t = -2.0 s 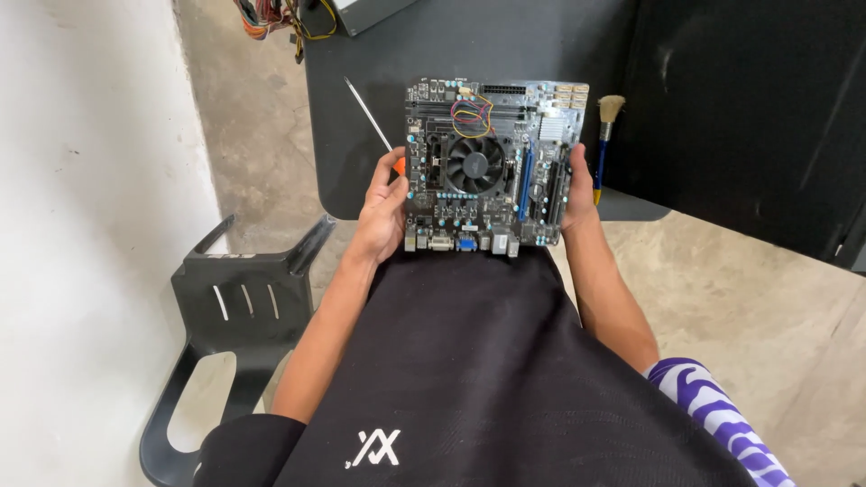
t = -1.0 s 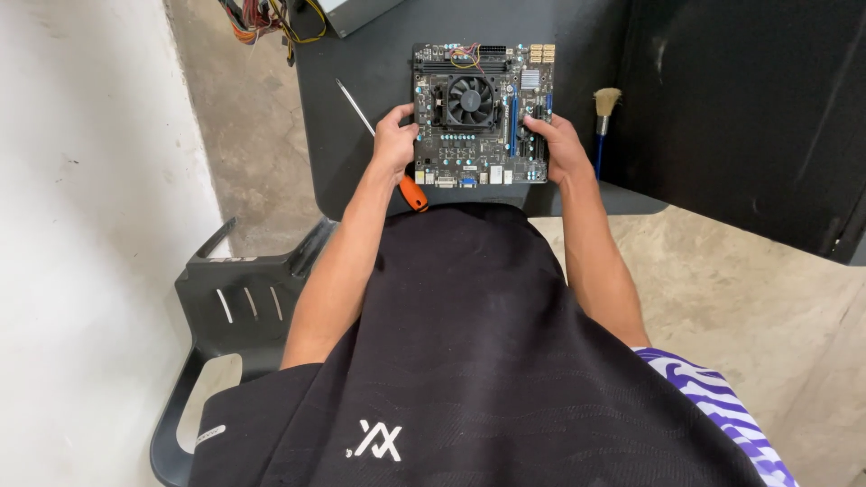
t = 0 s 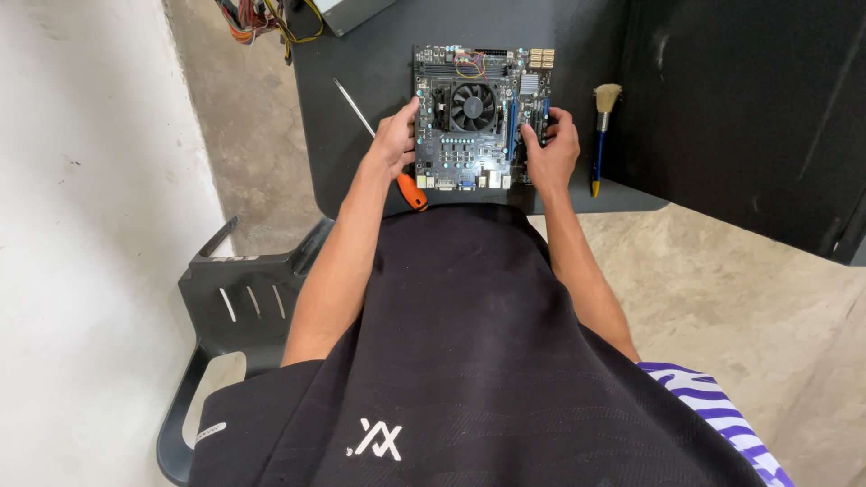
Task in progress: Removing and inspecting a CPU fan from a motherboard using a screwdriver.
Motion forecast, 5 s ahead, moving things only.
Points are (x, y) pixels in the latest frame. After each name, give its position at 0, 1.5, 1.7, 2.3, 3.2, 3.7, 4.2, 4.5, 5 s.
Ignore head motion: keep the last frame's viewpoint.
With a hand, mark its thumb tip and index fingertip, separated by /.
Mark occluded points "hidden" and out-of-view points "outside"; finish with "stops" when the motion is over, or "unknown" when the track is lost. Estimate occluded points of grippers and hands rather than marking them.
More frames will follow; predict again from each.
left hand: (417, 98)/(428, 116) (419, 80)/(415, 90) (430, 79)/(417, 93) (438, 96)/(419, 101) (445, 144)/(444, 92) (438, 141)/(437, 72) (448, 138)/(434, 67) (442, 140)/(433, 67) (440, 138)/(433, 72)
right hand: (527, 124)/(551, 110) (536, 126)/(553, 108) (535, 125)/(552, 110) (535, 127)/(556, 109) (528, 126)/(528, 96) (491, 143)/(500, 82) (498, 133)/(495, 88) stops

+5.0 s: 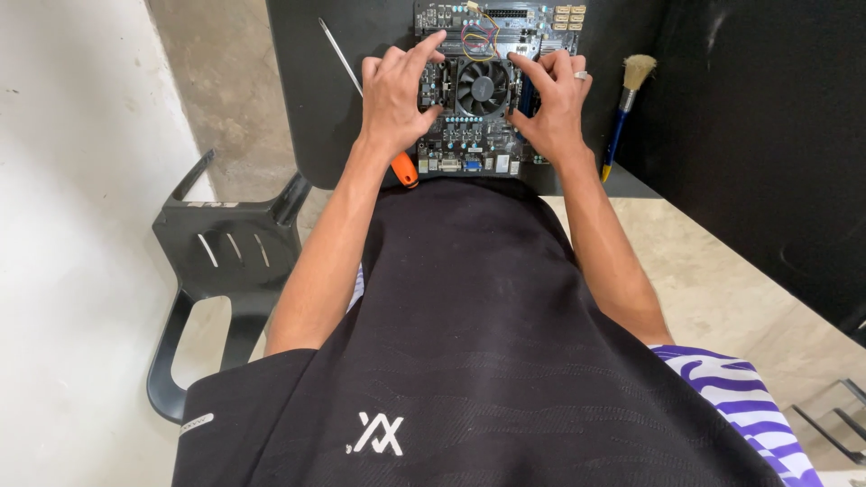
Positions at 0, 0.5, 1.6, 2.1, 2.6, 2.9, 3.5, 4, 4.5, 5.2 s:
orange-handled screwdriver: (365, 103) (365, 103) (365, 103) (364, 118) (358, 139) (345, 144) (419, 194) (441, 251) (416, 240) (405, 204)
small metal screw: hidden hidden hidden hidden hidden hidden (495, 115) (499, 185) (467, 200) (465, 178)
left hand: (441, 110)/(439, 35) (441, 113)/(443, 40) (387, 89)/(377, 63) (345, 86)/(327, 47) (348, 102)/(334, 44) (343, 98)/(344, 52) (446, 174)/(478, 136) (464, 243)/(490, 210) (433, 251)/(458, 230) (414, 222)/(435, 209)
right hand: (513, 106)/(512, 57) (509, 114)/(523, 62) (566, 115)/(586, 84) (586, 50)/(596, 33) outside outside (498, 112)/(495, 101) (503, 179)/(495, 169) (468, 193)/(461, 187) (460, 181)/(464, 171)

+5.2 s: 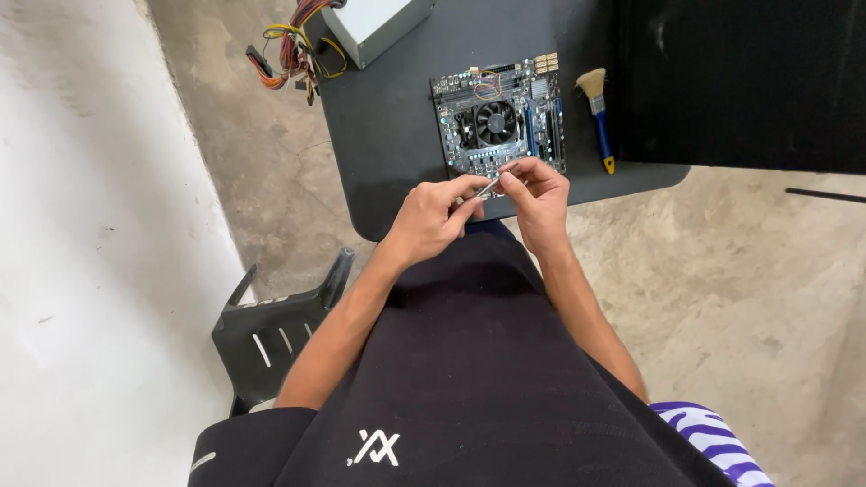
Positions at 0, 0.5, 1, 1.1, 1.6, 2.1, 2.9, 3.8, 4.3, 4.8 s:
orange-handled screwdriver: (460, 207) (461, 133) (490, 147) (501, 148) (536, 118) (517, 77) (491, 90) (498, 105) (500, 102) (509, 91)
small metal screw: (506, 170) (481, 35) (430, 66) (434, 74) (461, 99) hidden hidden hidden hidden hidden
left hand: (478, 200)/(494, 184) (469, 97)/(481, 88) (461, 104)/(463, 99) (468, 106)/(472, 106) (417, 114)/(440, 85) (484, 103)/(487, 105) (468, 109)/(472, 116) (491, 152)/(476, 88) (476, 152)/(459, 91) (479, 152)/(452, 87)
right hand: (503, 172)/(504, 167) (507, 162)/(505, 149) (515, 197)/(528, 176) (531, 191)/(543, 174) (565, 131)/(565, 116) (519, 78)/(524, 61) (491, 89)/(492, 75) (498, 107)/(503, 102) (506, 107)/(500, 90) (523, 96)/(517, 82)

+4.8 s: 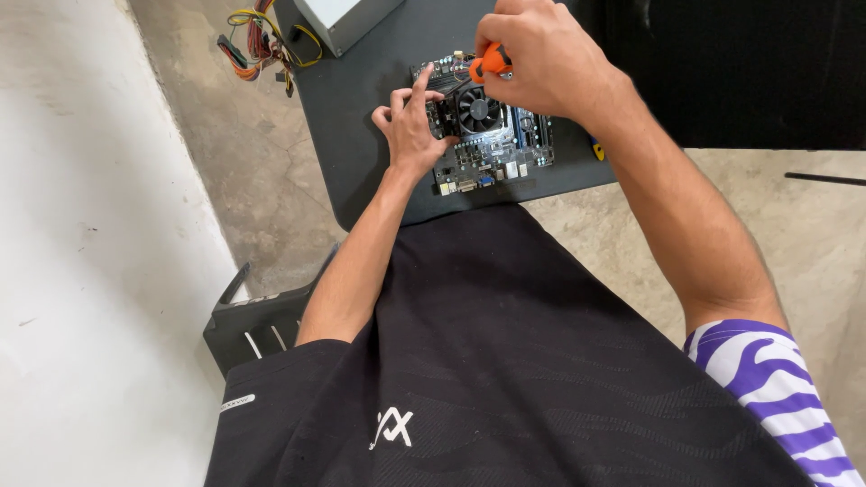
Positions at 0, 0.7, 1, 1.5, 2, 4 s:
orange-handled screwdriver: (482, 68) (516, 77) (519, 83) (482, 75) (478, 81) (455, 91)
left hand: (461, 137)/(429, 69) (459, 138)/(431, 80) (457, 136)/(432, 81) (458, 134)/(428, 75) (458, 138)/(429, 79) (456, 140)/(442, 101)
right hand: (497, 72)/(490, 58) (538, 77)/(546, 62) (537, 69)/(573, 79) (486, 69)/(513, 51) (475, 75)/(492, 54) (434, 64)/(434, 45)

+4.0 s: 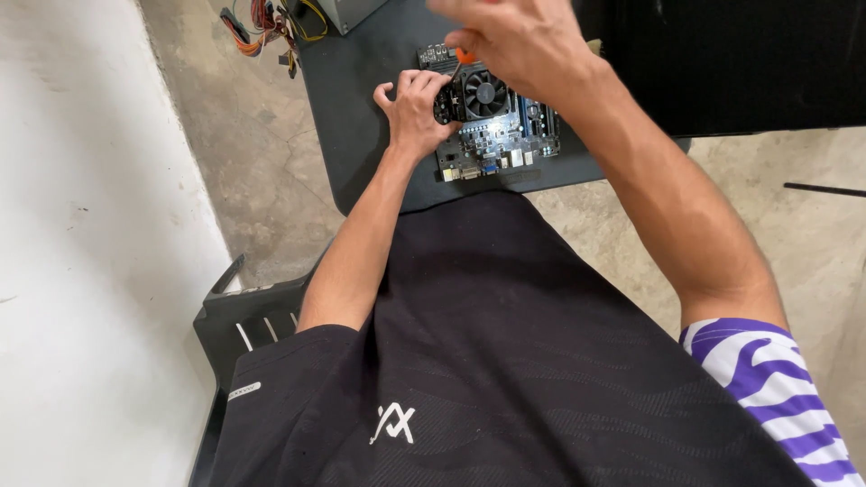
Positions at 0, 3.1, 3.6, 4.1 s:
left hand: (461, 124)/(448, 82) (473, 123)/(454, 72) (469, 122)/(452, 74) (461, 123)/(444, 64)
right hand: (444, 27)/(445, 6) (494, 56)/(470, 42) unknown

